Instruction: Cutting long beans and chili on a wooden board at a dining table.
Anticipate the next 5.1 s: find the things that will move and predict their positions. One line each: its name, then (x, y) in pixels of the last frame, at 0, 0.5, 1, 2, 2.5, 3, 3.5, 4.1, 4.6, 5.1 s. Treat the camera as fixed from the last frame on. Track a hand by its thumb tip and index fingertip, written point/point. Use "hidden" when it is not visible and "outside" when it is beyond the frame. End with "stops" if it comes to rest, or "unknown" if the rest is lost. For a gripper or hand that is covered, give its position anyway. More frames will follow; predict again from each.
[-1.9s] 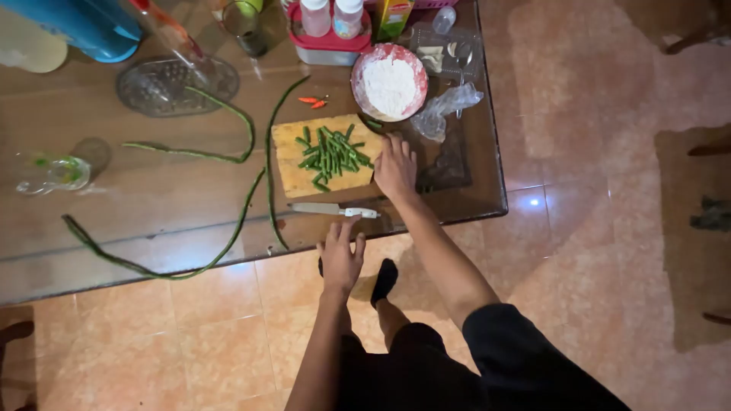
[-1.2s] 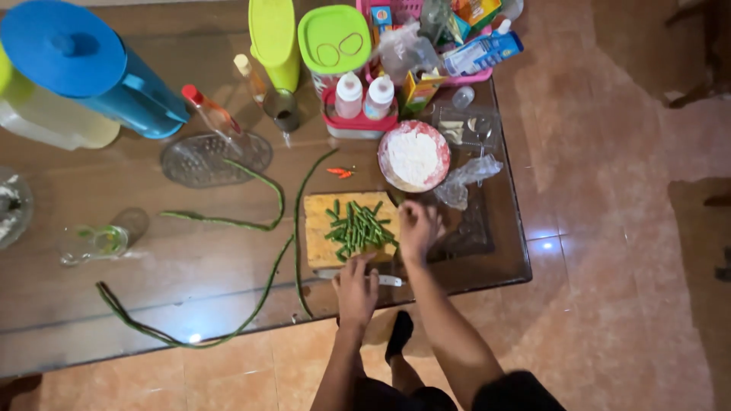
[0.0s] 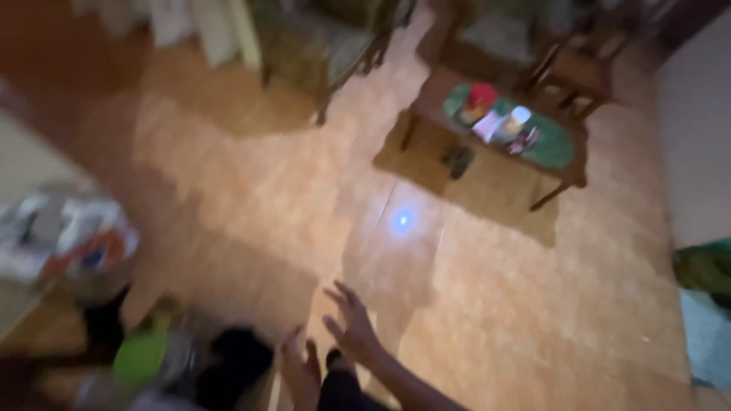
left hand: (311, 339)/(299, 327) (389, 108)/(386, 92) (419, 1)/outside outside outside outside outside outside outside outside
right hand: (325, 319)/(329, 290) (396, 107)/(402, 88) (420, 2)/outside outside outside outside outside outside outside outside

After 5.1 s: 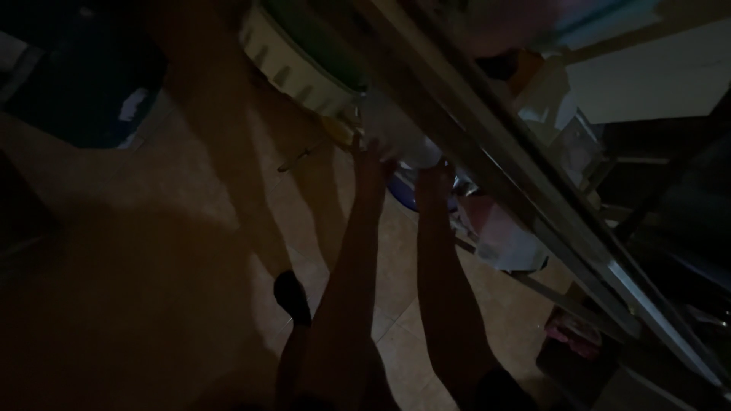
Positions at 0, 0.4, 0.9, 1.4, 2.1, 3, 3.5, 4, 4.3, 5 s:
white bowl with red flowers: hidden (383, 190) (312, 273) (325, 306) outside (526, 228) outside outside outside outside
left hand: (372, 132)/(366, 128) (329, 137)/(348, 133) (304, 236)/(305, 212) (283, 297)/(301, 278) outside/(251, 392) (500, 219)/(505, 209) outside outside outside outside
right hand: (427, 162)/(435, 148) (412, 225)/(423, 208) (363, 293)/(362, 283) (367, 343)/(365, 324) outside (558, 255)/(561, 244) outside outside outside outside

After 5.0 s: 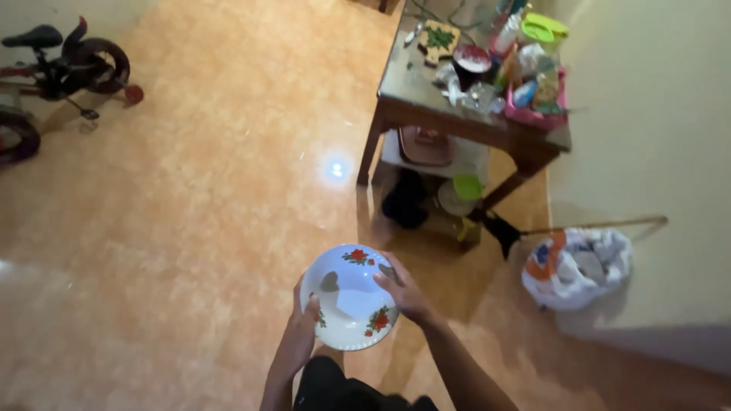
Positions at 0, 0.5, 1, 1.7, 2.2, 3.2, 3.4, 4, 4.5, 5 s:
white bowl with red flowers: (349, 297) (372, 107) (375, 27) (397, 5) (407, 12) (414, 14) (415, 16) (410, 21) (403, 21) (394, 17)
white-handled knife: (412, 34) (412, 34) (412, 34) (430, 37) (448, 49) (443, 29) (443, 28) (422, 21) (443, 41) (425, 22)
pile of chopped long beans: (439, 39) (439, 39) (439, 39) (439, 39) (439, 39) (435, 37) (435, 35) (411, 26) (401, 38) (394, 35)
left hand: (315, 297)/(314, 275) (349, 89)/(349, 87) (358, 19)/(361, 27) outside (399, 3)/(402, 5) (412, 5)/(406, 15) (413, 10)/(409, 13) (403, 14)/(401, 17) (393, 12)/(395, 13) (385, 5)/(386, 7)
right hand: (375, 275)/(370, 258) (394, 102)/(392, 99) (416, 52)/(416, 55) (419, 38)/(428, 41) (439, 50)/(447, 54) (438, 30)/(444, 29) (438, 30)/(444, 28) (422, 28)/(422, 19) (433, 43)/(442, 42) (418, 22)/(430, 22)

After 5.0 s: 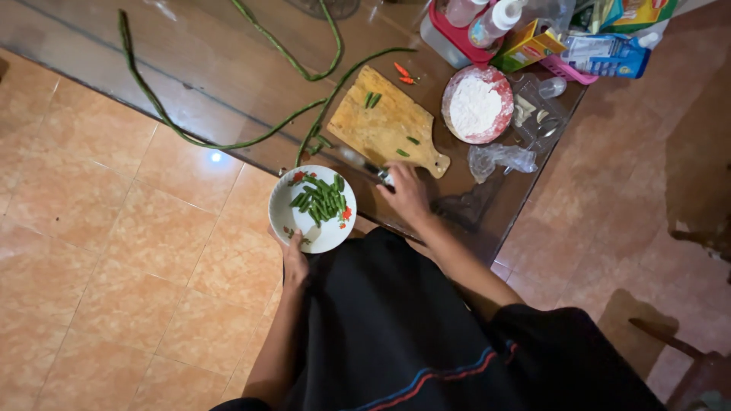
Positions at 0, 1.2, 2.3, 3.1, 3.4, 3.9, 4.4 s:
white bowl with red flowers: (313, 209) (291, 208) (244, 213) (266, 192) (260, 198) (267, 189) (235, 198)
white-handled knife: (367, 166) (373, 152) (269, 127) (318, 107) (268, 119) (260, 126) (297, 133)
pile of chopped long beans: (321, 200) (303, 200) (258, 204) (278, 185) (273, 191) (277, 184) (249, 191)
left hand: (297, 230)/(277, 216) (269, 224)/(256, 205) (219, 231)/(209, 216) (243, 210)/(233, 192) (237, 216)/(228, 199) (245, 207)/(234, 188) (214, 219)/(202, 206)
right hand: (377, 187)/(387, 166) (360, 183)/(366, 175) (308, 148)/(308, 134) (321, 143)/(325, 136) (308, 142)/(308, 131) (277, 170)/(284, 161) (317, 166)/(326, 159)

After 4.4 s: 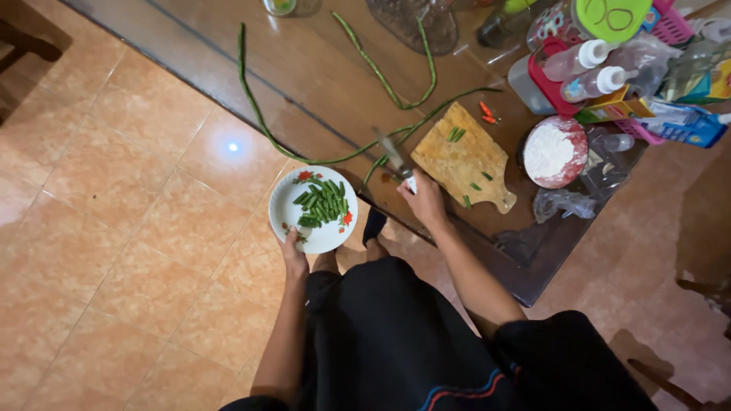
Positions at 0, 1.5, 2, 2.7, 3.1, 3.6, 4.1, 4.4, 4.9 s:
white bowl with red flowers: (313, 209) (374, 202) (398, 204) (395, 203) (383, 205) (382, 198) (378, 179) (334, 132) (322, 99)
white-handled knife: (395, 159) (468, 163) (456, 175) (481, 149) (471, 110) (451, 106) (420, 130) (472, 153) (406, 151)
pile of chopped long beans: (322, 202) (382, 198) (406, 201) (403, 199) (390, 198) (390, 191) (384, 174) (343, 129) (329, 98)
left hand: (294, 228)/(279, 213) (350, 211)/(340, 191) (373, 212)/(364, 193) (372, 211)/(360, 193) (360, 217)/(346, 200) (360, 210)/(346, 192) (355, 193)/(348, 179) (304, 145)/(294, 132) (293, 106)/(290, 95)
right hand: (397, 189)/(408, 184) (443, 194)/(466, 182) (463, 206)/(473, 192) (491, 178)/(498, 170) (454, 136)/(467, 136) (438, 141)/(459, 126) (411, 168)/(421, 155) (463, 176)/(463, 182) (386, 169)/(396, 179)

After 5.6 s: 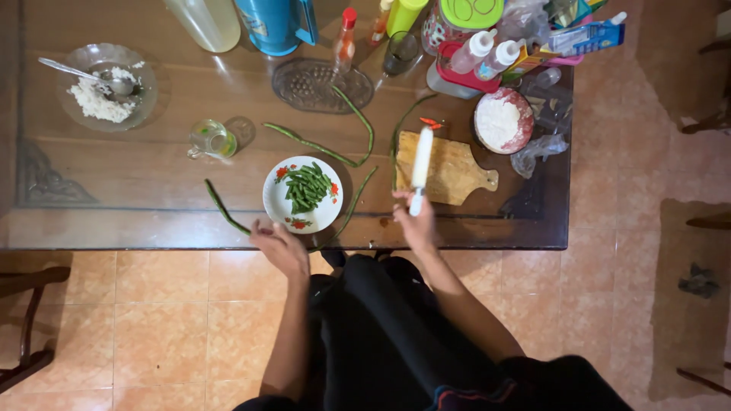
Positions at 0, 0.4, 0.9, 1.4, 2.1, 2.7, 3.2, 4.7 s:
white-handled knife: (420, 171) (520, 159) (651, 173) (535, 156) (566, 161) (461, 208) (444, 195) (450, 203)
slender long bean: (394, 148) (412, 164) (513, 237) (459, 235) (476, 214) (367, 247) (363, 243) (363, 238)
long bean with a thick dark end: (257, 236) (281, 256) (273, 232) (408, 248) (422, 189) (326, 245) (317, 243) (320, 240)
left hand: (279, 222)/(261, 220) (371, 185)/(363, 175) (379, 186)/(373, 182) (463, 229)/(460, 222) (492, 229)/(488, 226) (440, 186)/(437, 180) stops
right hand: (395, 209)/(400, 196) (457, 193)/(477, 191) (547, 209)/(576, 203) (472, 221)/(496, 213) (517, 219)/(531, 215) (464, 232)/(465, 232) (451, 222)/(456, 218) (456, 222)/(461, 216)

